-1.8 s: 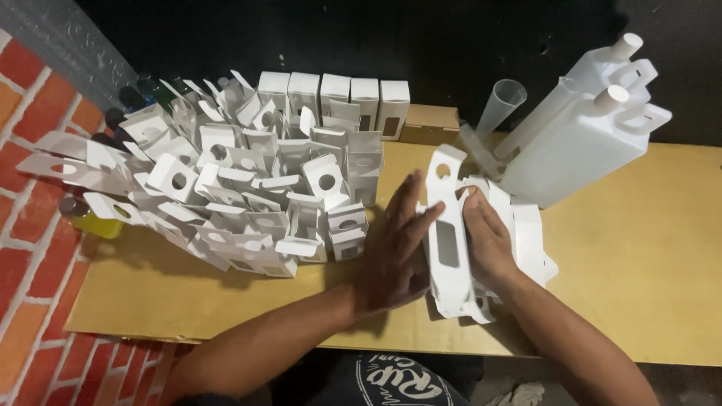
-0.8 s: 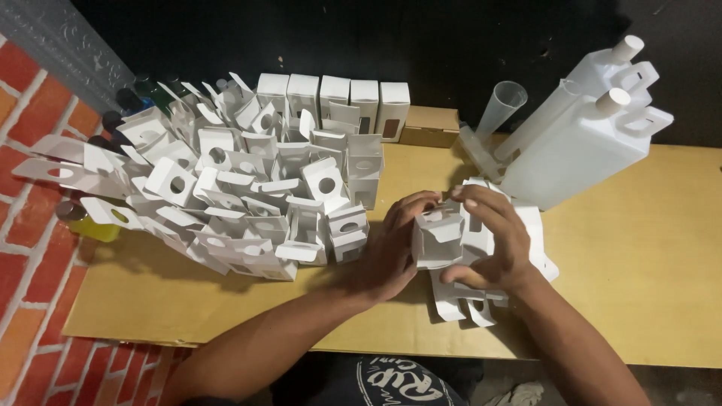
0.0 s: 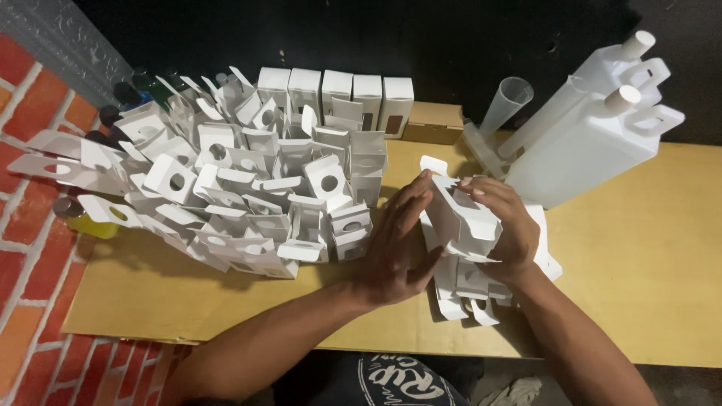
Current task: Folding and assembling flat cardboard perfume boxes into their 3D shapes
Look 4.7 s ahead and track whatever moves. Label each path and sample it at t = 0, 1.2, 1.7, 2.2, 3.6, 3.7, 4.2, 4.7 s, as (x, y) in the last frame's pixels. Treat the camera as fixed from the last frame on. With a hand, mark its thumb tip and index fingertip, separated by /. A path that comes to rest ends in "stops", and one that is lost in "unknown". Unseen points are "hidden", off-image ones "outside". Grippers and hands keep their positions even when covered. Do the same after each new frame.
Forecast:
white cardboard perfume box with window: (460, 217) (458, 191) (455, 203) (469, 228) (453, 198) (468, 202) (461, 209) (466, 234)
left hand: (448, 249)/(431, 191) (423, 243)/(427, 208) (439, 245)/(426, 199) (431, 233)/(443, 201) (451, 255)/(433, 215) (453, 253)/(441, 216) (454, 257)/(424, 197) (438, 253)/(441, 198)
right hand: (449, 236)/(472, 192) (460, 211)/(453, 219) (479, 203)/(482, 195) (449, 249)/(466, 201) (477, 222)/(498, 164) (489, 218)/(461, 182) (463, 226)/(473, 191) (464, 269)/(470, 179)

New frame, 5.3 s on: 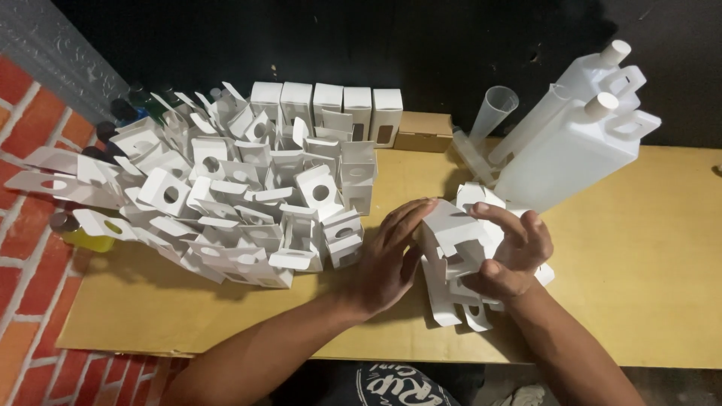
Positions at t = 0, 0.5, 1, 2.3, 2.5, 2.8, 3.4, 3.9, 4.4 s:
white cardboard perfume box with window: (455, 237) (451, 242) (454, 239) (447, 231) (445, 227) (442, 227) (435, 251) (439, 272) (432, 251)
left hand: (422, 240)/(434, 204) (422, 235)/(440, 208) (439, 252)/(429, 203) (425, 246)/(439, 252) (434, 247)/(439, 248) (430, 246)/(437, 247) (429, 265)/(410, 202) (445, 248)/(437, 198) (451, 261)/(426, 193)
right hand: (449, 272)/(485, 272) (459, 264)/(477, 268) (454, 263)/(487, 252) (438, 246)/(466, 212) (443, 251)/(454, 245) (455, 274)/(462, 295) (484, 224)/(481, 241) (462, 237)/(438, 216) (452, 242)/(423, 213)

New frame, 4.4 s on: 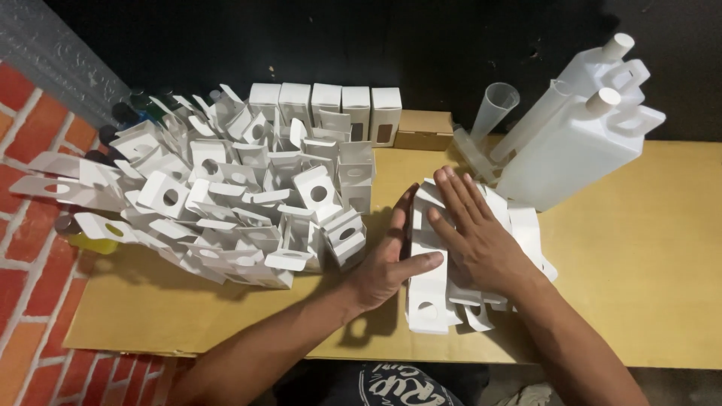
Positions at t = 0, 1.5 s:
white cardboard perfume box with window: (430, 250) (445, 216)
left hand: (447, 261)/(423, 192) (428, 252)/(425, 247)
right hand: (451, 241)/(419, 212) (442, 260)/(485, 203)

